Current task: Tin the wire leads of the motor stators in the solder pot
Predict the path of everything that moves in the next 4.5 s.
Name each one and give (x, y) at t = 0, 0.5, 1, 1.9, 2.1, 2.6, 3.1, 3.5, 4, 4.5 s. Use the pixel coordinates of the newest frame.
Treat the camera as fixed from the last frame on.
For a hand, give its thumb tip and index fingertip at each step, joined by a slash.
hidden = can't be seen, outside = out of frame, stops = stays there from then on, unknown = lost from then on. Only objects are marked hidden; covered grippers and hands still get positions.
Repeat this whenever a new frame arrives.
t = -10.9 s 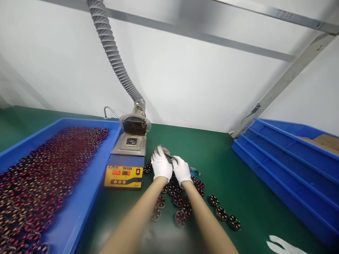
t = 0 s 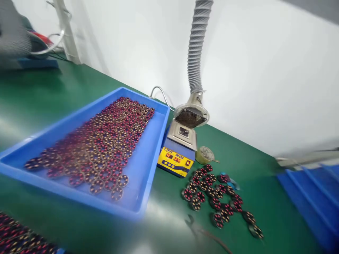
round motor stator with wire leads: (218, 220) (202, 225) (193, 225) (182, 233) (178, 238) (175, 214) (178, 211) (179, 214) (176, 213) (178, 209)

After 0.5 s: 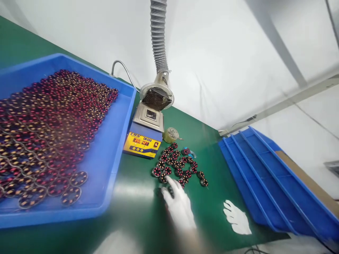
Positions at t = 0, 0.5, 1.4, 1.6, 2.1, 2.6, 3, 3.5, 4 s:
round motor stator with wire leads: (171, 190) (163, 193) (153, 203) (150, 209) (146, 191) (149, 187) (150, 190) (148, 189) (149, 186)
right hand: (167, 187)/(166, 178) (168, 199)/(172, 185) (187, 204)/(178, 196) (161, 220)/(166, 213) (190, 190)/(187, 182) (157, 200)/(152, 182) (164, 192)/(147, 187) (154, 198)/(151, 186) (157, 194)/(148, 183)

